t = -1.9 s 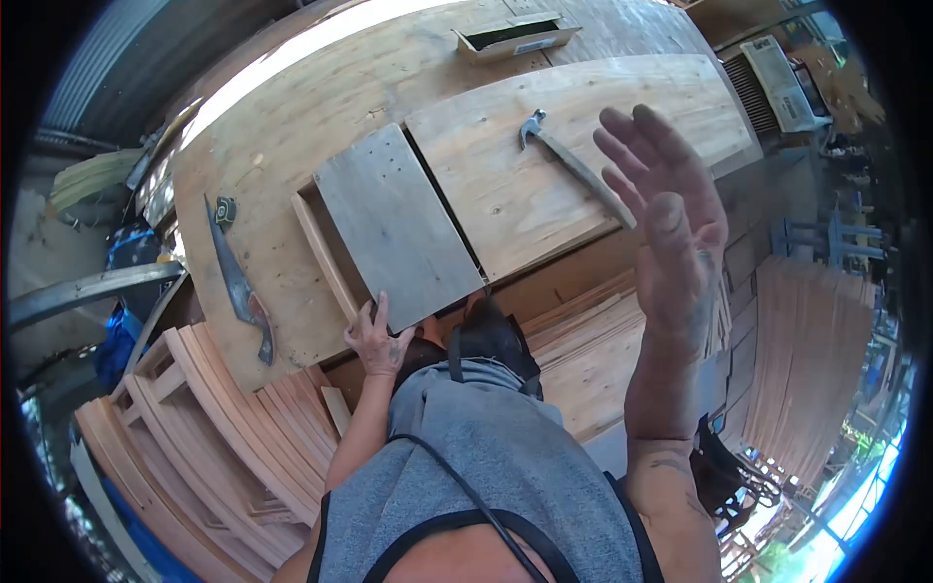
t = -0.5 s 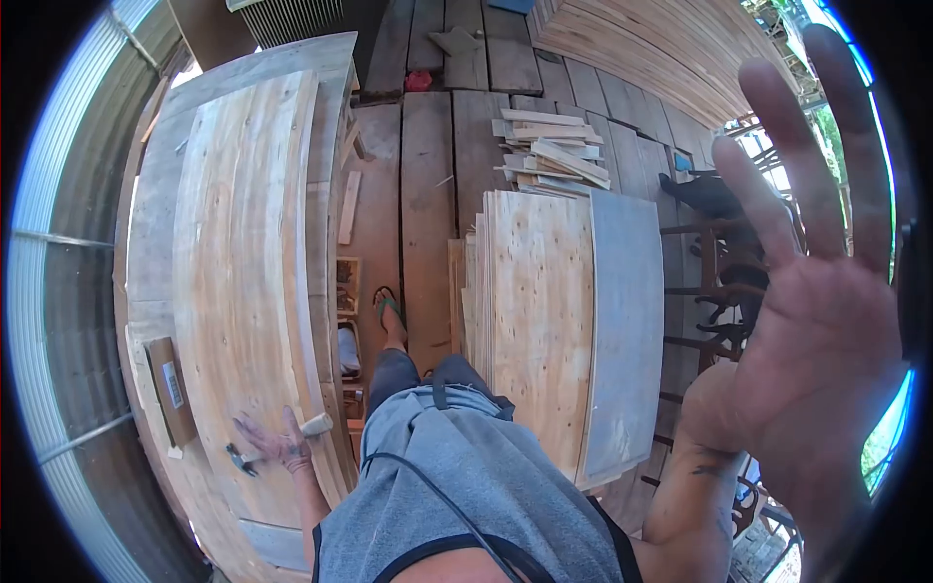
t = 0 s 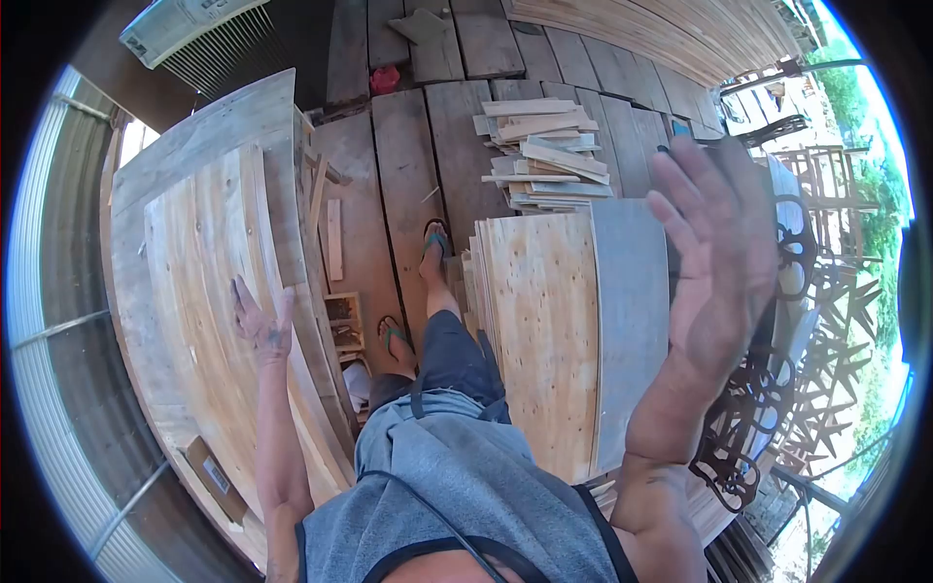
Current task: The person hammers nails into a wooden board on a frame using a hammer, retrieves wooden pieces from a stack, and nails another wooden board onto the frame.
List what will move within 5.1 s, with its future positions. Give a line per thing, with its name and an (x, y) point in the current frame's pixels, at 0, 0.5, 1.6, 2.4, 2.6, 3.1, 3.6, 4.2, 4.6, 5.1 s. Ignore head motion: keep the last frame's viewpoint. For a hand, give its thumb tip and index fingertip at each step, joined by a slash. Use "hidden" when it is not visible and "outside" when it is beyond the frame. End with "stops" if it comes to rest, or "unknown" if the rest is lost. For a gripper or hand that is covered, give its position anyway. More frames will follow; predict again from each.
long pale plywood strip: (531, 178) (531, 178) (531, 178) (515, 158) (512, 155) (517, 138) stops
left hand: (288, 295)/(233, 282) (280, 184)/(230, 180) (259, 191)/(226, 187) (265, 186)/(231, 187) (261, 191)/(227, 191) (258, 196)/(226, 196) (252, 204)/(218, 207) (248, 208)/(217, 212) (245, 211)/(213, 215) (245, 215)/(213, 219)
right hand: (734, 221)/(716, 147) (500, 210)/(504, 222) (542, 164)/(534, 168) (513, 178)/(518, 186) (510, 180)/(514, 190) (562, 181)/(564, 186) (532, 196)/(527, 205) (543, 173)/(540, 182) (519, 195)/(518, 202) (506, 165)/(501, 175)

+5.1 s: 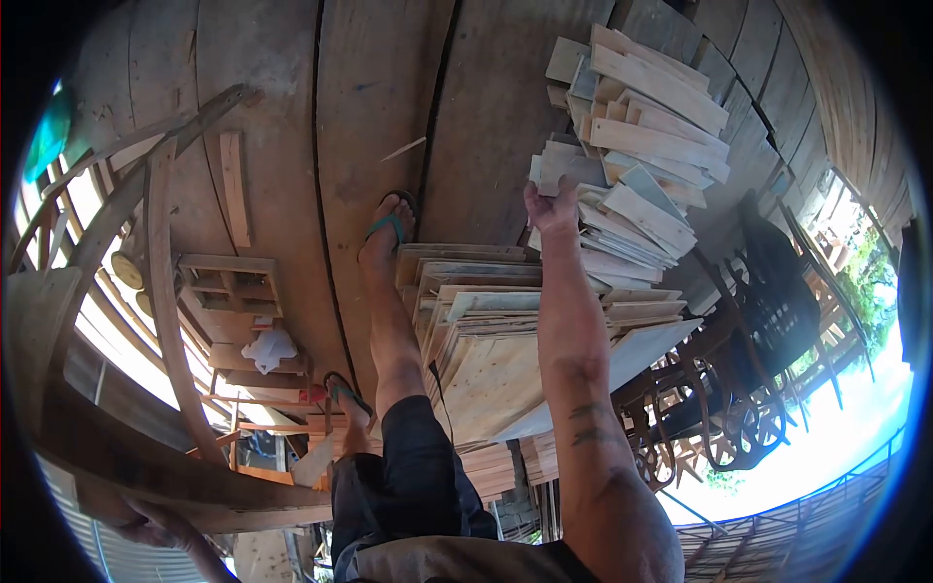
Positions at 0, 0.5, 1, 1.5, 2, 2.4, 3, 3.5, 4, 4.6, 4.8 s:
narrow tan wooden strip: hidden hidden hidden hidden hidden hidden (645, 158) (700, 224) (501, 558) outside outside
left hand: (124, 490)/(108, 509) (123, 490)/(106, 511) (122, 487)/(105, 509) (122, 484)/(104, 511) (119, 486)/(103, 504) (120, 489)/(105, 506) (121, 489)/(102, 513) (116, 486)/(96, 500) (143, 524)/(104, 539) outside (321, 578)/(299, 580)
right hand: (565, 175)/(546, 178) (566, 195)/(549, 194) (570, 170)/(550, 176) (607, 135)/(592, 135) (609, 169)/(591, 171) (624, 123)/(650, 124) (642, 144)/(673, 134) (653, 247)/(700, 251) outside/(660, 559) outside outside

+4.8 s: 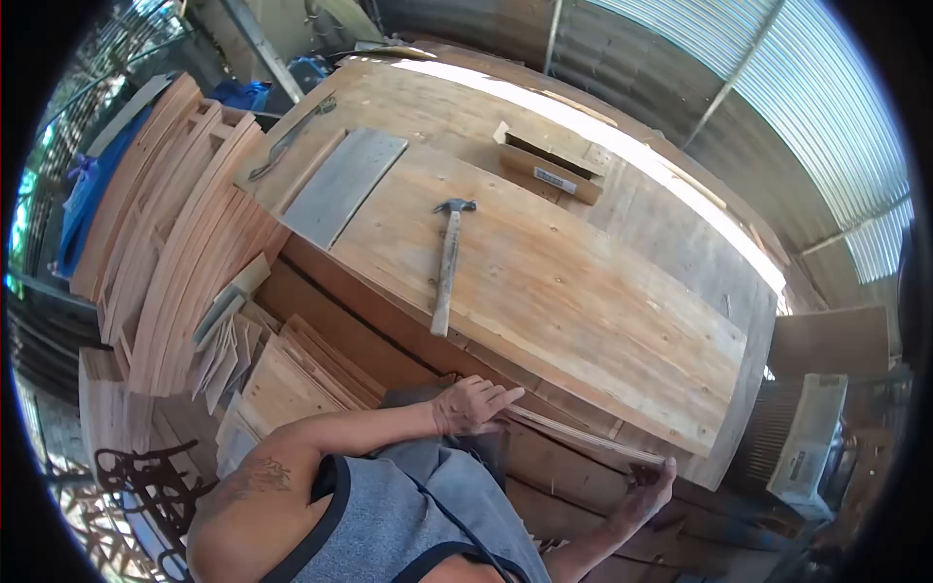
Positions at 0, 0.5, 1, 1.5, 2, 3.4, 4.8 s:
gray plywood board: (344, 187) (344, 187) (344, 187) (344, 187) (344, 187) (344, 187) (328, 173)
narrow tan wooden strip: (583, 436) (370, 228) (303, 160) (312, 162) (313, 158) (315, 163) (275, 185)
left hand: (501, 426)/(518, 390) (343, 295)/(327, 260) (284, 193)/(280, 178) (296, 190)/(294, 178) (297, 186)/(294, 178) (310, 185)/(303, 174) (270, 206)/(271, 206)
right hand: (675, 463)/(658, 456) (427, 208)/(455, 212) (338, 231)/(377, 212) (338, 230)/(378, 210) unknown

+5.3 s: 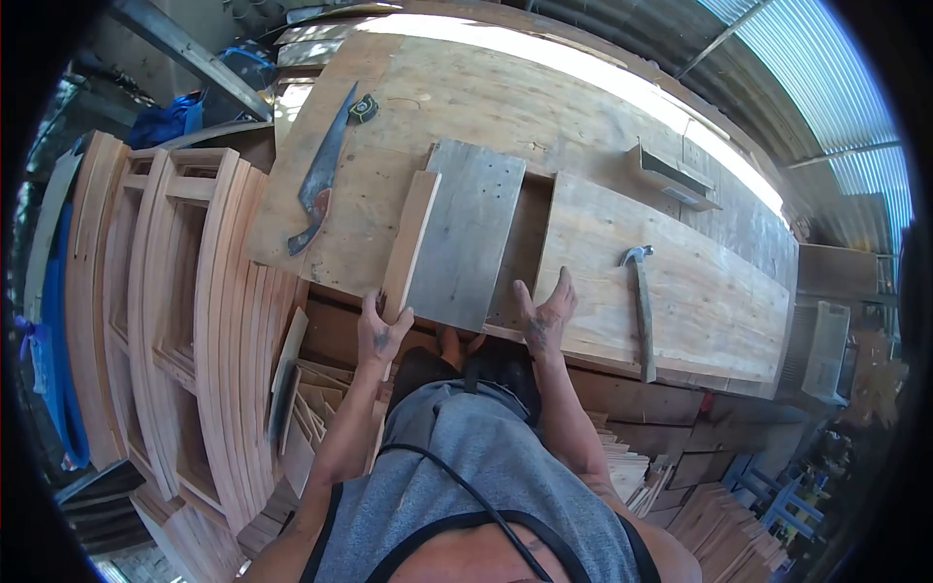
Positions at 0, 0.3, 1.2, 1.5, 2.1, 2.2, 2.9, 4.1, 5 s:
gray plywood board: (465, 235) (465, 235) (465, 235) (465, 235) (465, 235) (465, 235) (465, 235) (453, 232) (446, 237)
narrow tan wooden strip: (407, 255) (507, 244) (517, 251) (515, 251) (522, 238) (521, 241) (524, 243) (584, 124) (584, 124)
left hand: (412, 310)/(387, 291) (503, 291)/(481, 262) (496, 346)/(512, 309) (495, 351)/(512, 313) (496, 343)/(513, 309) (496, 342)/(512, 308) (503, 340)/(516, 305) (411, 320)/(383, 288) (402, 320)/(382, 291)
right hand: (517, 288)/(567, 269) (577, 276)/(620, 272) (506, 269)/(526, 230) (503, 262)/(524, 221) (510, 248)/(540, 218) (510, 250)/(537, 218) (516, 268)/(540, 231) (521, 186)/(515, 156) (507, 170)/(513, 162)

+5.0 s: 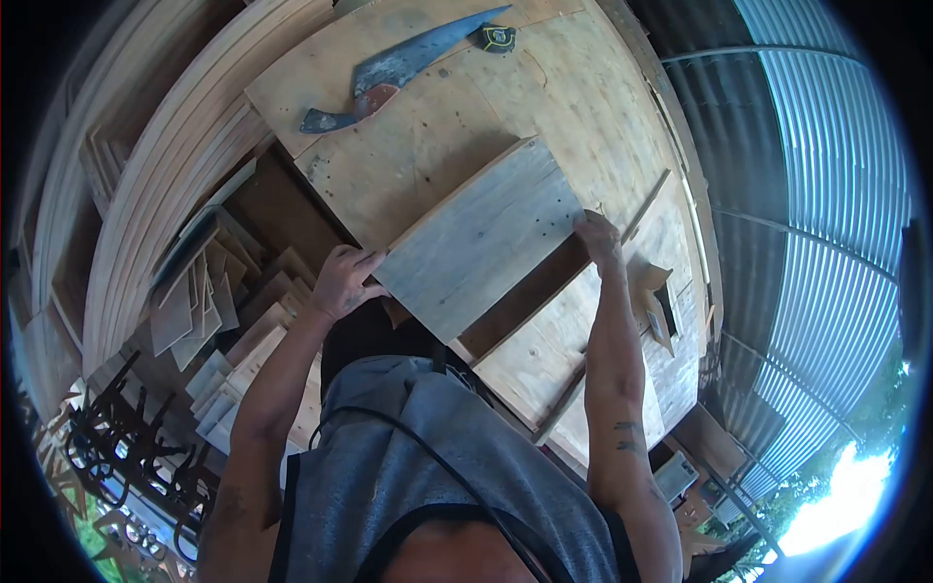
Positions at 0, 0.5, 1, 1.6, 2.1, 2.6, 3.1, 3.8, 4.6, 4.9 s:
gray plywood board: (480, 239) (477, 240) (480, 237) (503, 235) stops
claw hammer: (563, 404) (563, 404) (563, 404) (563, 404) (563, 404) (563, 404) (563, 404) (563, 404) (584, 376) (604, 355)
small metal nails: hidden hidden hidden hidden hidden hidden (553, 314) (509, 348) (505, 189) (535, 141)
left hand: (386, 297)/(385, 254) (384, 294)/(385, 250) (385, 293)/(385, 251) (358, 283)/(332, 241) (375, 274)/(348, 243) (440, 260)/(423, 225) (557, 291)/(562, 308) (511, 353)/(514, 353) (515, 197)/(514, 199) (543, 147)/(539, 143)
right hand: (574, 222)/(580, 213) (575, 219)/(581, 211) (576, 218)/(582, 211) (665, 300)/(663, 301) (655, 294)/(656, 295) (669, 298)/(665, 300) (555, 336)/(558, 328) (522, 350)/(510, 363) (570, 386)/(565, 396) (581, 363)/(580, 360)

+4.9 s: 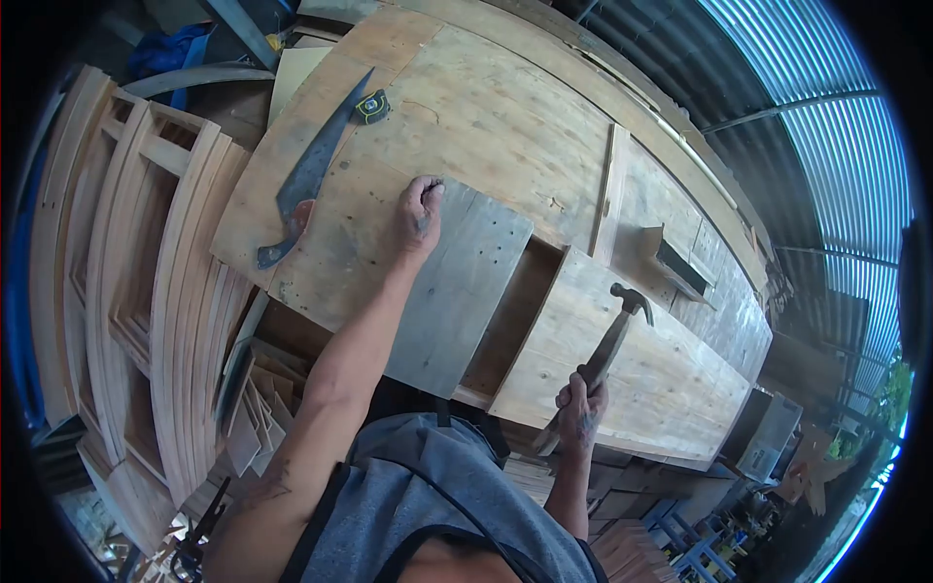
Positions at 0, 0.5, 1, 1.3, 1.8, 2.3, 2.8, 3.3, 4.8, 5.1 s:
claw hammer: (604, 354) (525, 243) (492, 221) (497, 217) (530, 219) (516, 211) (513, 215) (558, 202) (496, 219) (683, 206)
left hand: (439, 187)/(437, 185) (442, 176)/(442, 173) (445, 178)/(446, 173) (445, 180)/(445, 175) (449, 194)/(431, 181) (445, 191)/(434, 176) (444, 191)/(434, 177) (437, 193)/(434, 183) (419, 194)/(412, 176) (417, 194)/(413, 176)
right hand: (577, 374)/(580, 369) (515, 286)/(522, 283) (499, 246)/(514, 250) (508, 249)/(521, 244) (540, 227)/(530, 259) (537, 202)/(527, 242) (523, 213)/(519, 250) (523, 232)/(532, 233) (503, 234)/(518, 237) (549, 196)/(547, 205)

